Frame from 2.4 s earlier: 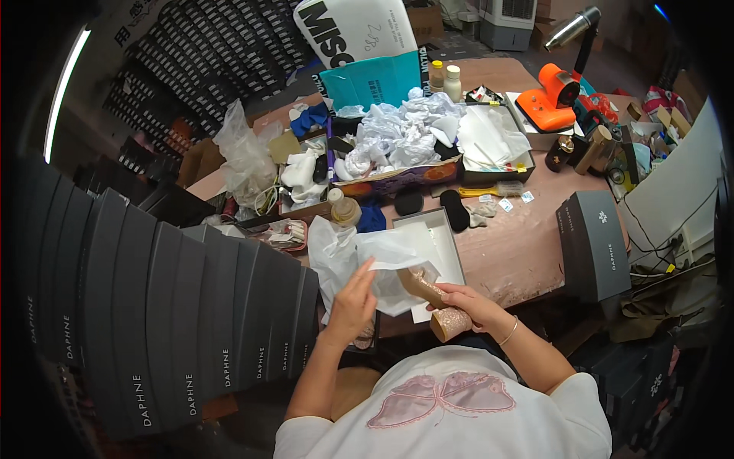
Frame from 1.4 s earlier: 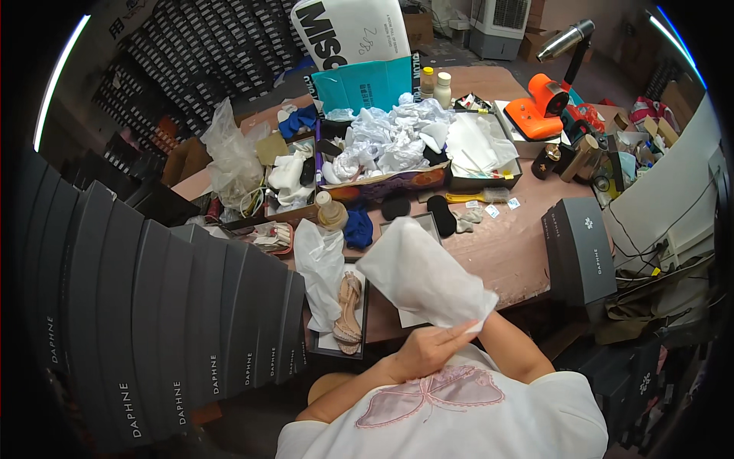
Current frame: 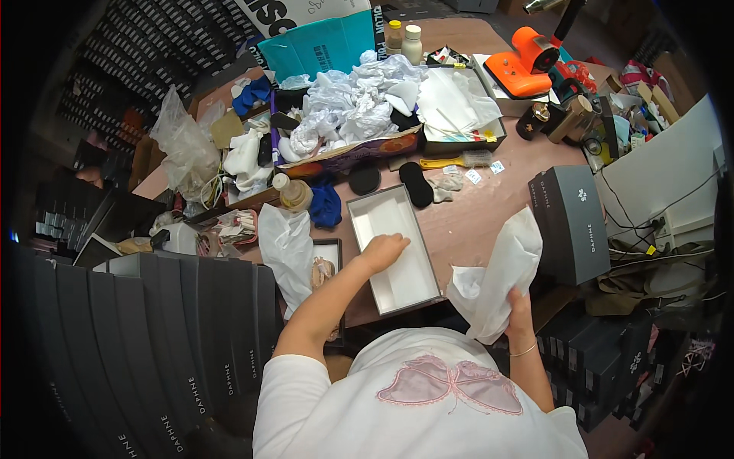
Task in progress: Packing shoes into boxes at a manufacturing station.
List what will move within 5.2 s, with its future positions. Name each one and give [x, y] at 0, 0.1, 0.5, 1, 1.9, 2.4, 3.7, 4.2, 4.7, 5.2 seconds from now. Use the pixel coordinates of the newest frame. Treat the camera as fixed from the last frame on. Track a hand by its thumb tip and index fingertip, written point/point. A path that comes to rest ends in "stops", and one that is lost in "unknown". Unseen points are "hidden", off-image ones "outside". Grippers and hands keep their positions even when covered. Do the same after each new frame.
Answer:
white shoe dust bag: [503, 273] [499, 262] [496, 249] [395, 281] [371, 278] [405, 283] stops
rose-gold block-heel sandal: [322, 275] [322, 275] [322, 275] [322, 275] [334, 307] [414, 291] [358, 281] [350, 298] [355, 298] [365, 287]
white shoe dust bag: [286, 250] [286, 250] [286, 250] [286, 250] [286, 250] [303, 266] [344, 240] [350, 247] [353, 246] [360, 238]
white foam divider sheet: [398, 262] [397, 259] [405, 219] [383, 228] [378, 240] [376, 234] hidden hidden hidden hidden
left hand: [394, 259]/[407, 249] [389, 254]/[404, 244] [381, 225]/[386, 218] [384, 254]/[393, 246] [333, 297]/[328, 288] [294, 240]/[292, 231] [343, 274]/[358, 264] [327, 278]/[348, 275] [332, 275]/[357, 273] [342, 265]/[363, 261]
right hand: [507, 285]/[501, 267] [508, 275]/[497, 255] [504, 255]/[487, 241] [389, 305]/[391, 275] [388, 304]/[373, 262] [434, 308]/[419, 280] [401, 346]/[397, 287] [387, 353]/[376, 314] [390, 354]/[379, 314] [412, 334]/[408, 319]

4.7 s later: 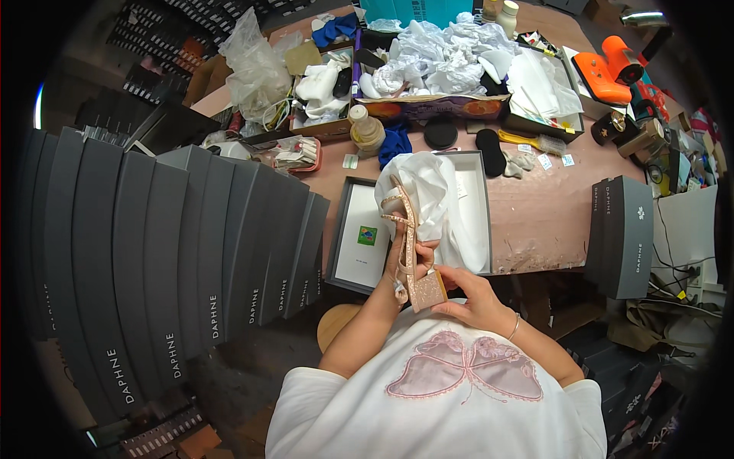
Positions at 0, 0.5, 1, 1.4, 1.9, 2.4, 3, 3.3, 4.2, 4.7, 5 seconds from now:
rose-gold block-heel sandal: [411, 247] [429, 238] [443, 229] [448, 221] stops
white shoe dust bag: [423, 193] [433, 186] [406, 199] stops
left hand: [392, 218]/[417, 222] [407, 209]/[427, 212] [443, 231]/[440, 219] [475, 264]/[480, 253] [473, 266]/[486, 252] [472, 269]/[486, 251] [471, 271]/[482, 257] [470, 271]/[481, 257] [472, 273]/[482, 257] [474, 274]/[473, 270] [474, 273]/[472, 269]
right hand: [436, 312]/[437, 267] [467, 296]/[470, 278] [478, 255]/[475, 250] [490, 259]/[490, 251] [487, 269]/[487, 260] [485, 270]/[486, 264] [482, 272]/[484, 267] [481, 271]/[484, 267] [478, 270]/[478, 273] [484, 272]/[486, 272] [498, 282]/[500, 282]

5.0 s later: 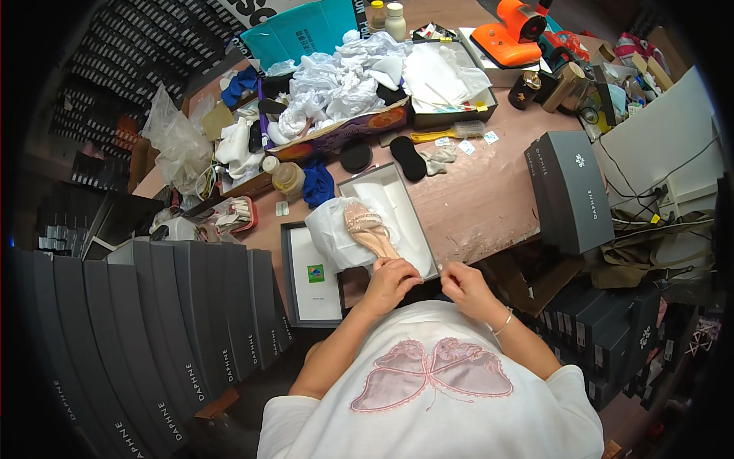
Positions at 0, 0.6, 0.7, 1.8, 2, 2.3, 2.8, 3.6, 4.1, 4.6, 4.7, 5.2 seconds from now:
rose-gold block-heel sandal: [374, 238] [376, 235] [376, 236] [376, 237] [376, 235] [376, 237] [376, 237] [390, 234] [405, 231] [401, 225] stops
blue cleaning cloth: [318, 184] [318, 184] [318, 184] [318, 184] [318, 184] [318, 184] [323, 190] [504, 198] [449, 257] [443, 264] [446, 269] [438, 264]
left hand: [420, 279]/[417, 276] [418, 281]/[417, 276] [419, 281]/[418, 277] [417, 285]/[416, 280] [415, 282]/[415, 278] [406, 277]/[406, 274] [405, 280]/[405, 272] [419, 263]/[424, 263] [429, 263]/[430, 260] [426, 258]/[426, 255] stops
right hand: [445, 280]/[447, 280] [425, 279]/[427, 276] [425, 278]/[427, 277] [419, 284]/[418, 286] [419, 285]/[418, 288] [425, 241]/[426, 250] [317, 177]/[322, 167] [539, 192]/[532, 185] [450, 250]/[444, 251] [434, 257]/[433, 260] [436, 260]/[435, 263] [428, 257]/[428, 262]

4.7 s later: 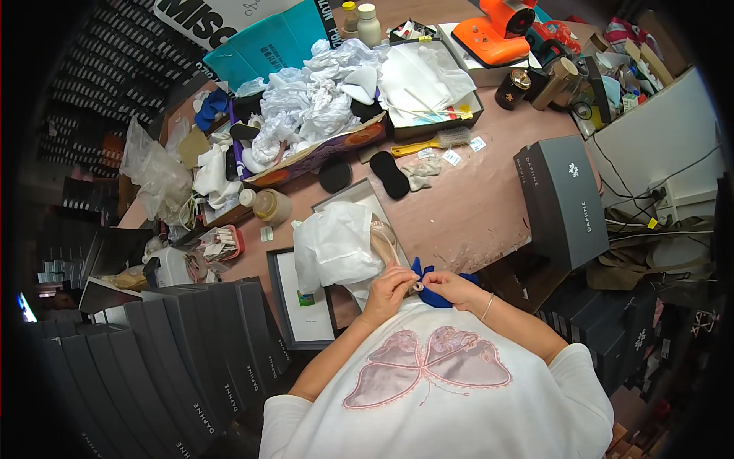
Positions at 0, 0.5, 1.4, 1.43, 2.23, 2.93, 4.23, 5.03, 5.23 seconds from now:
right hand: [422, 282]/[421, 285] [413, 282]/[414, 286] [413, 278]/[413, 284] [413, 279]/[413, 284] [414, 278]/[413, 281] [410, 271]/[412, 275] stops

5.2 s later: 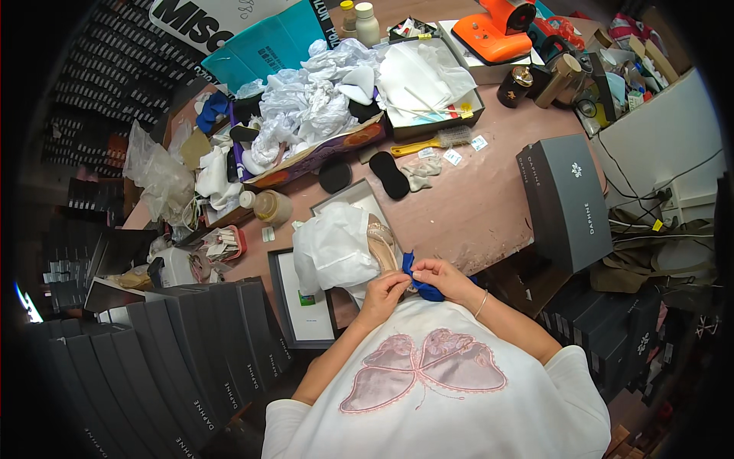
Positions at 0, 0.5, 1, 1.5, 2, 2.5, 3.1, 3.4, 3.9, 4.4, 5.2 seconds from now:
blue cleaning cloth: [424, 286] [428, 278] [420, 287] [420, 286] [422, 286] [429, 288] [420, 288] [436, 272] [422, 287] [419, 278] [417, 286]
right hand: [412, 275]/[411, 274] [423, 267]/[417, 265] [412, 283]/[411, 281] [411, 280]/[408, 278] [418, 280]/[413, 278] [421, 278]/[416, 278] [414, 281]/[414, 280] [431, 264]/[430, 266] [416, 282]/[415, 281] [415, 282]/[421, 280] [414, 279]/[416, 275]

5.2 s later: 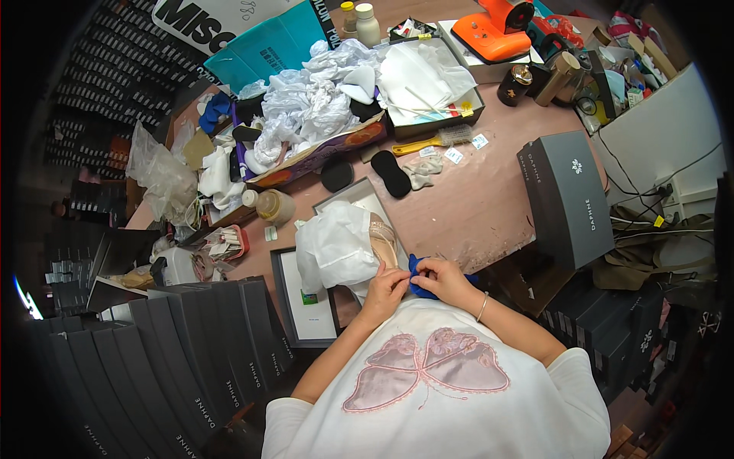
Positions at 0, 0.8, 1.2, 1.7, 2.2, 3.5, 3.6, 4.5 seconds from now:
blue cleaning cloth: [420, 283] [425, 275] [417, 263] [433, 267] [419, 283] [422, 286] [428, 282] [422, 282]
right hand: [416, 277]/[418, 273] [421, 272]/[417, 268] [415, 281]/[420, 275] [431, 264]/[426, 265] [413, 279]/[413, 277] [412, 276]/[409, 277] [418, 273]/[413, 274] [417, 284]/[424, 286]

